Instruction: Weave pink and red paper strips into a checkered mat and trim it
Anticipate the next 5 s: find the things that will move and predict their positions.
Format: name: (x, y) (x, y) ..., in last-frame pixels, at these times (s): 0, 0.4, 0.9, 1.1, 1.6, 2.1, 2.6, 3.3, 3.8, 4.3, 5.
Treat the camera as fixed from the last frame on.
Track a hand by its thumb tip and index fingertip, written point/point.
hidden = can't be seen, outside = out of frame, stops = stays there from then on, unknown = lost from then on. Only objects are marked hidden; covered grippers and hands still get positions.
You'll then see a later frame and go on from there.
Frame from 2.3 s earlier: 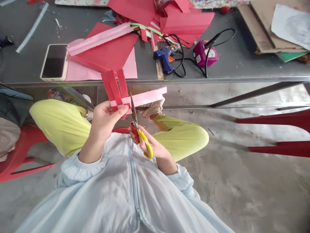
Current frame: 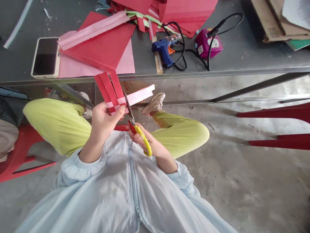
scissors with red and yellow handles: (133, 122) (133, 122) (134, 121) (134, 121) (134, 120) (134, 120) (134, 120) (135, 120) (138, 121) (146, 117) (149, 91)
woven pink and red paper mat: (116, 103) (116, 103) (118, 104) (118, 104) (119, 104) (119, 104) (119, 104) (119, 104) (111, 96) (98, 94) (97, 111)
left hand: (126, 106)/(123, 108) (127, 106)/(123, 108) (128, 108)/(126, 110) (128, 107)/(126, 109) (129, 107)/(126, 110) (130, 108)/(126, 111) (130, 107)/(126, 111) (130, 107)/(127, 111) (123, 97)/(120, 100) (109, 94)/(107, 95) (106, 115)/(105, 116)
right hand: (133, 135)/(128, 131) (134, 135)/(128, 133) (134, 134)/(129, 131) (134, 134)/(127, 129) (134, 133)/(129, 130) (134, 133)/(129, 131) (134, 134)/(130, 132) (135, 134)/(133, 132) (138, 135)/(134, 132) (146, 129)/(138, 126) (130, 113)/(138, 102)

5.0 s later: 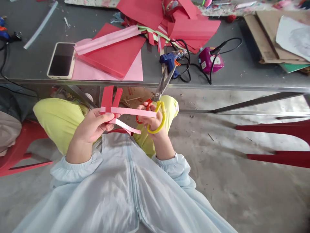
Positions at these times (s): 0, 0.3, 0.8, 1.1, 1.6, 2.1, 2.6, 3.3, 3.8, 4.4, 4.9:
scissors with red and yellow handles: (157, 98) (151, 100) (142, 102) (154, 97) (166, 88) (164, 12) outside (128, 8) (146, 3) (138, 5) (145, 12)
woven pink and red paper mat: (109, 111) (114, 115) (108, 106) (87, 101) (65, 100) (69, 44) (80, 22) (100, 27) (113, 34) (107, 33) (109, 41)
short pink paper strip offcut: hidden hidden (128, 119) (138, 113) (147, 104) (137, 37) (113, 37) stops
left hand: (117, 116)/(115, 117) (122, 119)/(120, 122) (113, 109)/(111, 114) (97, 103)/(90, 107) (74, 107)/(70, 107) (77, 55)/(73, 55) (86, 27)/(84, 33) (98, 26)/(98, 23) (100, 46)/(102, 48) (111, 25)/(107, 39) (114, 39)/(111, 42)

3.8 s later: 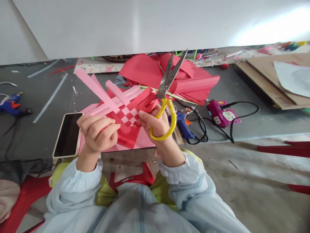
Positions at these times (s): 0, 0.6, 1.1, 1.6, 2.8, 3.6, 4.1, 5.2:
scissors with red and yellow handles: (162, 95) (153, 96) (158, 93) (160, 92) (121, 129) (122, 125) (120, 126) (121, 128)
woven pink and red paper mat: (128, 116) (123, 119) (123, 119) (115, 116) (79, 109) (86, 115) (89, 113) (96, 114)
left hand: (115, 124)/(116, 128) (128, 117)/(123, 122) (130, 122)/(126, 120) (124, 115)/(118, 122) (85, 106)/(81, 108) (94, 110)/(90, 115) (100, 109)/(98, 113) (106, 113)/(104, 124)
right hand: (137, 112)/(145, 111) (128, 114)/(139, 115) (133, 111)/(143, 104) (136, 107)/(141, 103) (126, 145)/(125, 140) (127, 142)/(125, 136) (123, 145)/(123, 137) (117, 147)/(123, 136)

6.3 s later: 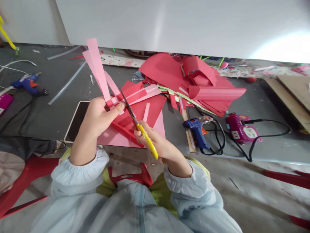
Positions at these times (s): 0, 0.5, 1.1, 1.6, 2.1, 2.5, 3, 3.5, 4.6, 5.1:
scissors with red and yellow handles: (136, 122) (137, 122) (137, 122) (139, 122) (145, 118) (153, 113) (168, 104) (169, 103) (172, 102) (169, 105)
woven pink and red paper mat: (115, 104) (116, 103) (116, 103) (115, 103) (107, 97) (109, 101) (118, 100) (131, 104) (134, 99) (77, 75)
left hand: (126, 105)/(122, 109) (128, 106)/(120, 113) (129, 105)/(123, 111) (126, 104)/(120, 110) (117, 95)/(111, 99) (120, 102)/(115, 103) (121, 104)/(121, 102) (131, 109)/(137, 104) (142, 111)/(138, 111) (97, 79)/(97, 87)
right hand: (132, 133)/(137, 133) (133, 132)/(137, 133) (132, 134)/(139, 133) (138, 134)/(142, 134) (145, 130)/(146, 133) (156, 122)/(150, 129) (174, 112)/(155, 116) unknown

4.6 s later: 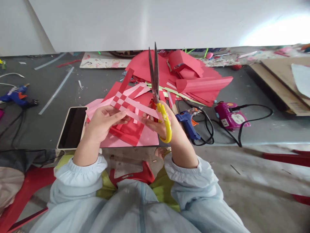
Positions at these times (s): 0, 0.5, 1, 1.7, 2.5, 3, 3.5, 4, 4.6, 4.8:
scissors with red and yellow handles: (156, 100) (152, 103) (131, 126) (131, 123) (128, 121) (127, 120) (127, 118) stops
woven pink and red paper mat: (120, 101) (58, 85) (55, 88) (94, 106) (113, 122) (118, 118) (121, 115) stops
left hand: (127, 112)/(125, 113) (79, 87)/(81, 93) (77, 87)/(79, 94) (97, 101)/(94, 95) (103, 114)/(112, 109) (102, 115)/(116, 107) (105, 113)/(117, 106) (106, 113)/(117, 105) (110, 113)/(118, 105) (110, 114)/(120, 107)
right hand: (139, 119)/(150, 112) (153, 120)/(145, 120) (138, 142)/(139, 138) (140, 138)/(139, 141) (143, 141)/(141, 145) (134, 140)/(128, 139) (130, 133)/(132, 141) (129, 132)/(133, 139) (129, 131)/(134, 139) (131, 131)/(135, 140)

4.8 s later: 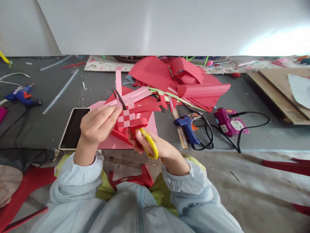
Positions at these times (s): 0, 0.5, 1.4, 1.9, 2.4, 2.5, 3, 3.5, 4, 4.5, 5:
scissors with red and yellow handles: (132, 119) (133, 119) (148, 105) (156, 101) (174, 94) (173, 95) (164, 99) (156, 101) (162, 102) (152, 108) (136, 119)
woven pink and red paper mat: (126, 118) (128, 119) (113, 116) (130, 133) (135, 122) (134, 123) (128, 120) (129, 121) (124, 116) (114, 110) (95, 105)
left hand: (114, 116)/(124, 109) (116, 116)/(121, 111) (100, 110)/(108, 105) (124, 124)/(132, 124) (127, 109)/(133, 110) (132, 112)/(135, 116) (136, 123)/(128, 126) (138, 124)/(126, 131) (134, 117)/(124, 125) (119, 106)/(114, 107) (100, 97)/(95, 100)
right hand: (133, 133)/(137, 142) (133, 132)/(139, 143) (153, 110)/(143, 122) (146, 117)/(149, 117) (150, 114)/(159, 109) (148, 114)/(159, 109) (141, 119)/(155, 111) (137, 120)/(152, 114) (144, 120)/(158, 115) (146, 122)/(149, 121) (139, 131)/(137, 137)

